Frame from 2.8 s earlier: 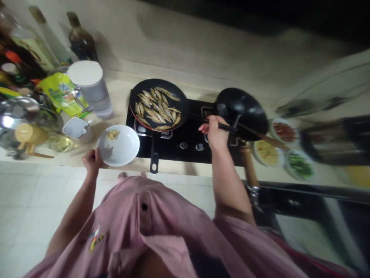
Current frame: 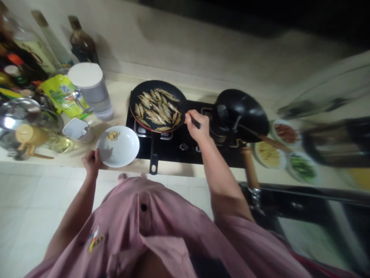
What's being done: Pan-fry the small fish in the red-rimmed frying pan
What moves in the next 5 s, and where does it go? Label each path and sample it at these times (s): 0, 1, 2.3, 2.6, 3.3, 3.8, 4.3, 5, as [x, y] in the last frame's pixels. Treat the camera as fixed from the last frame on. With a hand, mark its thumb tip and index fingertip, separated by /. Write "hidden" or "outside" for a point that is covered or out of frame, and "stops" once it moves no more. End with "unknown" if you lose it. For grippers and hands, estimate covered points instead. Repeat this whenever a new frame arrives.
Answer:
pair of black chopsticks: [188, 116] [198, 113] [198, 128] [193, 144] [181, 146] [202, 144] [150, 183] [142, 152]
left hand: [98, 151]/[96, 160] [97, 151]/[95, 160] [97, 150]/[95, 160] [94, 150]/[93, 159] [95, 154]/[99, 164] [106, 165]/[104, 170] [111, 163]/[105, 167] [104, 163]/[100, 162]
right hand: [186, 114]/[183, 118] [199, 104]/[195, 111] [194, 125]/[191, 129] [195, 143]/[190, 140] [185, 165]/[175, 154] [204, 163]/[205, 152] [176, 186]/[166, 185] [154, 159]/[152, 159]

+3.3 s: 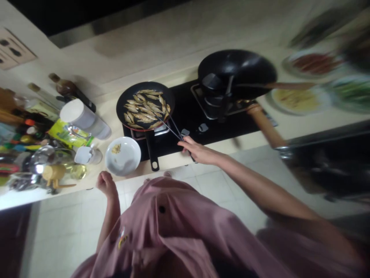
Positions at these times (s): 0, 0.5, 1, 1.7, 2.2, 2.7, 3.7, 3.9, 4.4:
pair of black chopsticks: [179, 137] [198, 126] [156, 182] [147, 156] [143, 151] [143, 149] [149, 147] [151, 146] [171, 148]
left hand: [103, 172]/[110, 180] [118, 178]/[118, 183] [123, 175]/[119, 180] [117, 177]/[114, 177] [115, 177]/[115, 180] [112, 185]/[112, 188] [104, 193]/[104, 194] [106, 185]/[105, 185] [108, 177]/[108, 176]
right hand: [191, 153]/[176, 147] [208, 145]/[203, 133] [184, 177]/[171, 179] [160, 159]/[160, 159] [159, 151]/[159, 154] [159, 153]/[158, 154] unknown

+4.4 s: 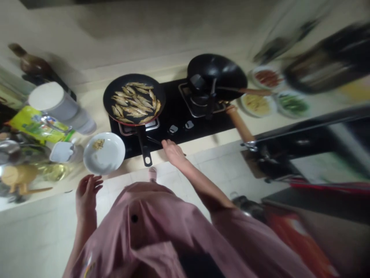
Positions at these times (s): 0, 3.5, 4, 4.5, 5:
left hand: [94, 177]/[94, 176] outside outside outside outside

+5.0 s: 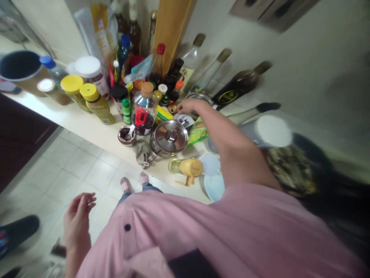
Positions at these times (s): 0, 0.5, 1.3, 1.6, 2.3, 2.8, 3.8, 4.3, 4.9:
white and yellow seasoning packet: [184, 120] [186, 115] [108, 197] outside outside outside outside outside outside
left hand: [89, 194]/[89, 195] [92, 191]/[91, 192] [108, 177]/[115, 160] outside/[17, 209] outside outside outside outside outside

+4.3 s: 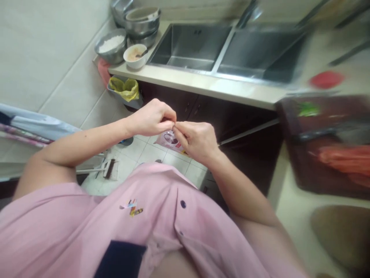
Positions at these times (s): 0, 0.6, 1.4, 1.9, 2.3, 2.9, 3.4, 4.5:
white and yellow seasoning packet: [172, 140] [157, 145] [158, 144] [156, 143] [158, 143] [158, 144] [157, 134] [129, 106]
left hand: [169, 124]/[170, 129] [154, 134]/[153, 142] [152, 129]/[149, 135] [152, 126]/[150, 132] [155, 122]/[152, 130] [153, 119]/[154, 125] [117, 88]/[121, 94] [140, 109]/[132, 104]
right hand: [174, 128]/[180, 139] [160, 136]/[164, 141] [155, 131]/[160, 140] [153, 132]/[152, 134] [151, 128]/[155, 139] [150, 129]/[157, 138] [153, 124]/[151, 128] [123, 93]/[120, 99]

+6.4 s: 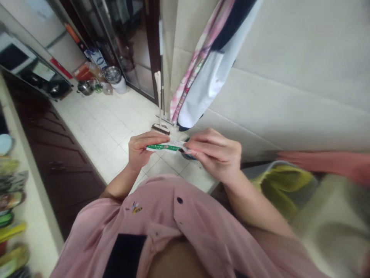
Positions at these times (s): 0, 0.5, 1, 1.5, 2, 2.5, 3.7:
white and yellow seasoning packet: [168, 147] [171, 151] [135, 158] [78, 168] [73, 172] [79, 170] outside
left hand: [163, 148]/[167, 141] [167, 156]/[171, 147] [140, 160]/[138, 152] [89, 164]/[83, 161] [81, 169]/[77, 168] [78, 173]/[81, 169] [0, 236]/outside
right hand: [187, 151]/[181, 148] [193, 152]/[186, 152] [147, 149]/[142, 154] [82, 159]/[84, 160] [74, 163]/[78, 165] [82, 166]/[86, 167] outside/[2, 227]

